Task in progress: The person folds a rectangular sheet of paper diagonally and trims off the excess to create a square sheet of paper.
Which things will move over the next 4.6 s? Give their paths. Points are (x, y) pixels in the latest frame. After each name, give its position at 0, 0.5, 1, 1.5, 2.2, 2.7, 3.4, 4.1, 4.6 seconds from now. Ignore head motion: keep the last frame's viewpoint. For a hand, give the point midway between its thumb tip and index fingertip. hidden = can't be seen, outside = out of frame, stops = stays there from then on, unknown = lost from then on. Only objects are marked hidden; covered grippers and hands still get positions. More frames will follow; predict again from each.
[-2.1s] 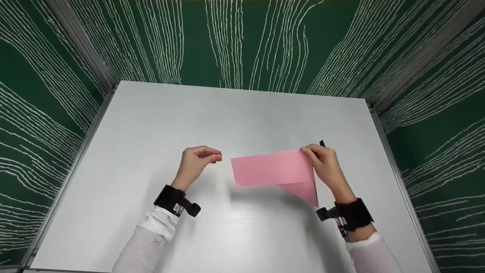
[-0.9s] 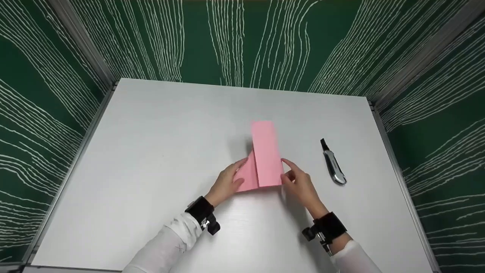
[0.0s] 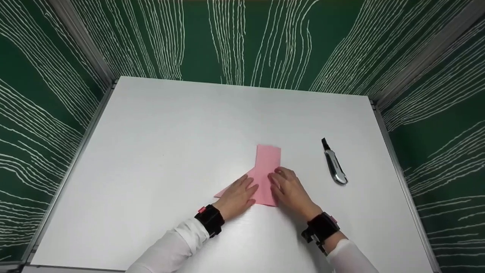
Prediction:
left hand: (266, 190) (269, 194) (267, 194) (267, 193) (268, 196) (270, 191) (274, 199) (272, 197) (269, 190)
right hand: (280, 178) (276, 176) (284, 167) (285, 168) (283, 207) (280, 212) (286, 187) (287, 176) (306, 160)

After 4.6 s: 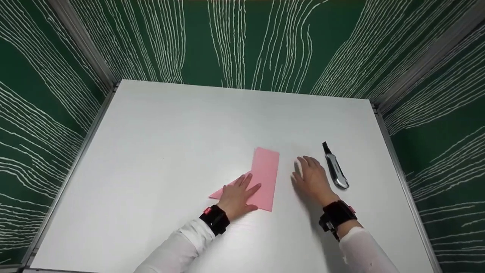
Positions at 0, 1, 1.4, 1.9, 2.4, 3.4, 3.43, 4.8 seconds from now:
pink paper sheet: (260, 180) (253, 167) stops
silver and black utility knife: (336, 167) (327, 165) (319, 166) (316, 171) (309, 171) (305, 177) (305, 177) (294, 197)
left hand: (269, 194) (269, 185) stops
right hand: (306, 164) (339, 165) (333, 163) (328, 168) (319, 170) (314, 174) (314, 174) (301, 193)

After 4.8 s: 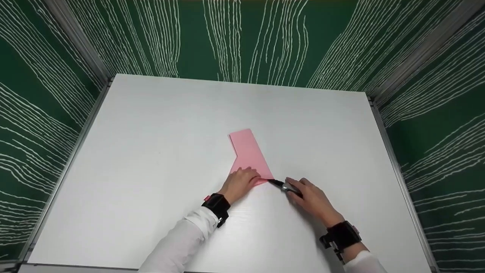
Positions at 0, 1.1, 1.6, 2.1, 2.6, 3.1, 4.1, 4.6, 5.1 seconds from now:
pink paper sheet: (248, 159) (247, 157) (247, 157) (246, 157) (246, 157) (247, 158) (254, 165) (254, 163) (255, 167)
silver and black utility knife: (290, 189) (293, 185) (293, 184) (292, 185) (293, 183) (295, 182) (293, 183) (291, 175) (291, 178)
left hand: (269, 177) (269, 176) (269, 176) (269, 176) (268, 177) (267, 181) (268, 189) (268, 178) (265, 180)
right hand: (297, 185) (296, 182) (295, 180) (293, 179) (294, 177) (296, 177) (295, 178) (292, 170) (293, 172)

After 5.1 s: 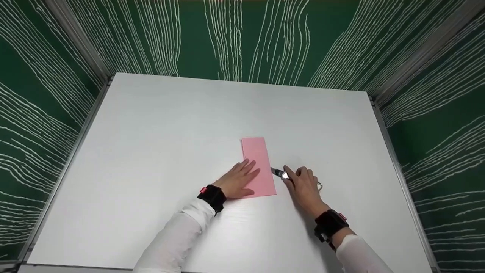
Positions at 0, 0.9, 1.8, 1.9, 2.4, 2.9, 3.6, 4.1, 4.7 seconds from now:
silver and black utility knife: (292, 177) (292, 173) (292, 172) (292, 171) (291, 167) (290, 164) (290, 163) (290, 160) (289, 158)
right hand: (294, 172) (294, 168) (294, 165) (294, 164) (293, 161) (292, 158) (292, 157) (292, 154) (292, 151)

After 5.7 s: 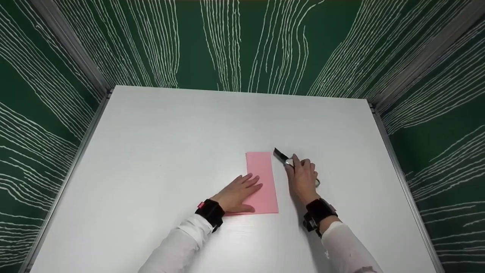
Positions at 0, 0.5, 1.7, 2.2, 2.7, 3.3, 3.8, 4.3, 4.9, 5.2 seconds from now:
pink paper sheet: (258, 183) hidden (256, 182) (256, 181) (254, 184) (250, 183) stops
silver and black utility knife: (295, 165) (311, 168) (322, 171) (325, 175) stops
narrow pink paper strip: hidden hidden hidden hidden (262, 178) (279, 171) (289, 177) (292, 176) stops
right hand: (300, 159) (317, 166) (327, 167) (294, 175) (283, 183) (301, 175) (313, 179) (303, 177) (272, 178) (271, 177)

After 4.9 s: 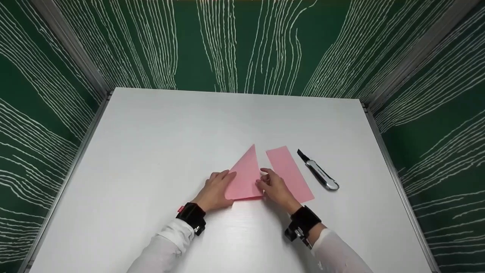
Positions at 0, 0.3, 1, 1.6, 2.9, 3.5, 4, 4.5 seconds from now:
pink paper sheet: (244, 180) (246, 181) (246, 174) (247, 172) (236, 174) (238, 176) (236, 177) (234, 178)
left hand: (243, 185) (245, 186) (240, 172) (237, 170) (231, 170) (234, 173) (235, 180) (235, 186)
right hand: (268, 174) (267, 174) (271, 164) (273, 162) (270, 175) (260, 174) (253, 176) (254, 172)

